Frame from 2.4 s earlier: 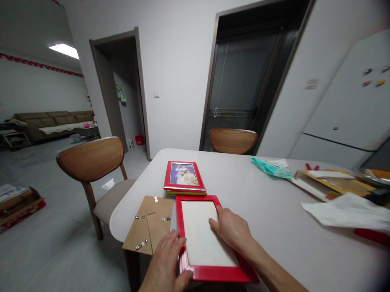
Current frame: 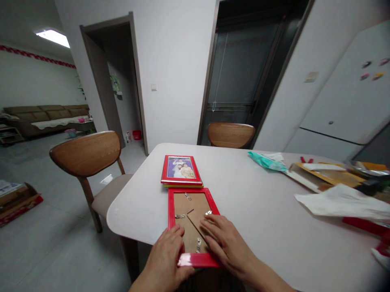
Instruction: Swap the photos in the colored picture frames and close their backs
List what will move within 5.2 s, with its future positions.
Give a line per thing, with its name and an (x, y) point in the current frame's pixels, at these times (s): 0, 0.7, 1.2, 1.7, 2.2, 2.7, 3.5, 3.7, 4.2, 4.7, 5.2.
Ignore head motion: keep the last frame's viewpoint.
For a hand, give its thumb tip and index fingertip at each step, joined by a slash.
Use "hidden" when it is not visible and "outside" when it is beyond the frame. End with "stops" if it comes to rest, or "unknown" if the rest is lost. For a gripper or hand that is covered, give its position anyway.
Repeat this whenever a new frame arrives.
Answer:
large red picture frame: (197, 226) (198, 225) (197, 225) (196, 226) (196, 225) (201, 225) (235, 211) (247, 207) stops
wedding photo of couple with red dress: hidden hidden hidden hidden hidden hidden (236, 209) (248, 204) stops
thick red picture frame: (181, 169) (181, 169) (181, 169) (181, 169) (181, 169) (181, 169) (181, 169) (181, 169) (181, 169) (183, 170) (199, 193)
left hand: (189, 272)/(187, 255) (188, 271)/(187, 254) (188, 272)/(188, 253) (187, 274)/(186, 254) (187, 273)/(186, 251) (199, 274)/(198, 254) (224, 238)/(204, 204) (238, 233)/(225, 202) (212, 215)/(207, 196) (174, 192)/(172, 180) (195, 196)/(186, 178)
right hand: (208, 238)/(199, 225) (203, 219)/(198, 216) (178, 213)/(179, 220) (184, 203)/(183, 206) (188, 192)/(190, 195) (221, 198)/(215, 198) (247, 198)/(243, 190) (258, 196)/(255, 192) (255, 194)/(253, 188) (200, 176)/(201, 174) (220, 207)/(220, 191)

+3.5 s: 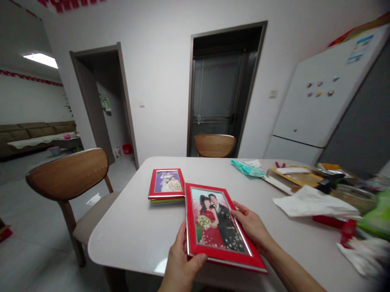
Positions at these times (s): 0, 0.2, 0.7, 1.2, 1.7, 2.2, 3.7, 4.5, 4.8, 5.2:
large red picture frame: (217, 223) (230, 217) (232, 219) stops
wedding photo of couple with red dress: (216, 221) (229, 215) (231, 216) stops
thick red picture frame: (167, 183) (167, 183) (167, 183) (170, 184) (180, 208) (174, 246) (174, 246) (173, 247) (172, 246) (179, 250)
brown backing board with stand: hidden hidden hidden hidden hidden (162, 242) (160, 242) (149, 243) (153, 240) (167, 246)
left hand: (207, 253)/(188, 219) (222, 246)/(209, 215) (199, 230)/(194, 209) (161, 208)/(159, 196) (177, 212)/(169, 194) (153, 242)/(153, 222) (150, 250)/(148, 227) (150, 250)/(148, 227) (150, 249)/(148, 227) (155, 251)/(153, 228)
right hand: (229, 209)/(226, 200) (240, 205)/(237, 201) (238, 203)/(236, 197) (186, 189)/(188, 188) (199, 221)/(198, 205) unknown

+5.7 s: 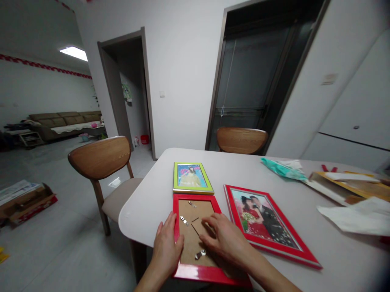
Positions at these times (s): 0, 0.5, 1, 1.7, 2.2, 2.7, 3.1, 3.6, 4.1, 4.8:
thick red picture frame: (204, 238) (209, 244) (205, 235) (217, 236) (208, 237) (209, 239) stops
purple wedding photo with cream back: hidden hidden (201, 231) (210, 226) (173, 219) (176, 228) (178, 229) (179, 228) (179, 225) (207, 226)
brown backing board with stand: (200, 233) (204, 227) (155, 224) (146, 226) stops
left hand: (179, 235)/(176, 215) (182, 223)/(175, 207) (139, 218)/(137, 211) (212, 265)/(198, 225) (167, 235)/(160, 210) (157, 245)/(157, 228) (160, 252)/(158, 230) (171, 260)/(166, 229) (181, 257)/(187, 224) (187, 232)/(183, 216)
right hand: (202, 232)/(200, 223) (204, 228)/(197, 213) (218, 222)/(216, 209) (224, 207)/(225, 192) (224, 211)/(224, 198) (222, 217)/(219, 216) (224, 218)/(219, 213) (210, 223)/(205, 212) (191, 218)/(194, 195) (218, 212)/(211, 203)

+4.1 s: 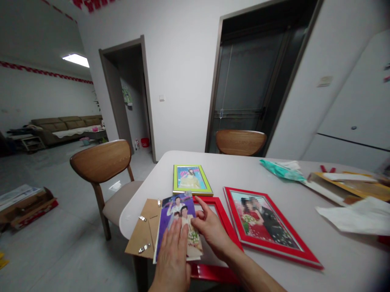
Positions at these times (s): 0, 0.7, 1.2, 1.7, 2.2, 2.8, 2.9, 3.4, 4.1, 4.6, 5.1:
thick red picture frame: (210, 238) (210, 238) (210, 238) (210, 238) (210, 238) (210, 238) (210, 238) (210, 238) (204, 231) stops
purple wedding photo with cream back: (178, 225) (205, 226) (209, 231) (206, 233) (209, 216) (209, 216) (209, 216) hidden hidden hidden hidden
brown backing board with stand: (147, 227) (147, 227) (147, 227) (147, 227) (153, 228) (175, 230) (189, 231) (204, 225) (201, 226) (201, 223) (202, 221)
left hand: (181, 258)/(187, 225) (186, 233)/(182, 217) (196, 268)/(194, 235) (200, 288)/(195, 242) (140, 259)/(142, 230) (170, 264)/(172, 235) (184, 270)/(184, 239) (198, 261)/(197, 240) (200, 279)/(194, 241) (200, 279)/(195, 247) (199, 278)/(195, 248)
right hand: (190, 219)/(193, 196) (216, 213)/(210, 205) (217, 215)/(208, 209) (215, 217)/(219, 216) (160, 249)/(164, 232) (201, 261)/(189, 238) (217, 260)/(203, 239) (218, 249)/(211, 238) (219, 226)/(216, 228) (211, 254)/(201, 252) (207, 244)/(196, 240)

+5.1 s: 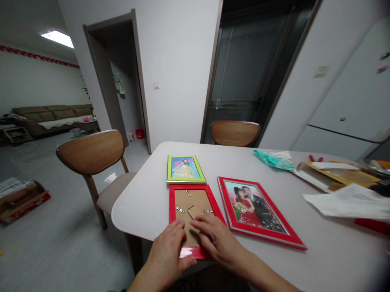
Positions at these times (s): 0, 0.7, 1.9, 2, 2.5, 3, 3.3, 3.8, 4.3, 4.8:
thick red picture frame: (197, 221) (196, 222) (198, 223) (198, 224) (204, 195) (257, 199) (255, 204) stops
purple wedding photo with cream back: hidden hidden hidden hidden (207, 196) (255, 197) (254, 200) (255, 204) stops
brown backing board with stand: (194, 215) (194, 215) (195, 219) (195, 220) (187, 186) hidden hidden hidden hidden hidden
lime green picture frame: (185, 169) (185, 169) (185, 169) (185, 169) (185, 169) (185, 169) (185, 169) (185, 169) (188, 173) (198, 207)
left hand: (191, 265)/(187, 236) (190, 269)/(188, 240) (193, 270)/(192, 244) (190, 263)/(190, 243) (205, 230)/(187, 209) (240, 215)/(228, 196) (237, 216)/(231, 198) (182, 189)/(178, 175) (181, 196)/(178, 185) (183, 198)/(176, 184)
right hand: (199, 232)/(189, 229) (181, 217)/(181, 219) (196, 191)/(194, 192) (206, 190)/(202, 187) (211, 202)/(208, 193) (268, 190)/(264, 181) (272, 194)/(266, 187) (212, 183)/(209, 175) (206, 175)/(202, 176) (213, 242)/(205, 211)

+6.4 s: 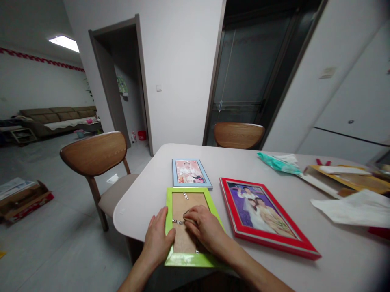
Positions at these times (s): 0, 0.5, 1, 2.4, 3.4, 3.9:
light brown backing board with stand: (193, 222) (192, 222) (193, 224) (193, 223) (155, 217) (156, 217)
left hand: (171, 229)/(167, 208) (170, 230)/(167, 209) (170, 230)/(168, 208) (169, 231)/(168, 208) (145, 212)/(145, 206) (144, 212)/(145, 209)
right hand: (188, 219)/(184, 219) (177, 216)/(177, 219) (188, 198)/(188, 201) (193, 241)/(189, 237) (204, 213)/(203, 202) (203, 217)/(201, 204)

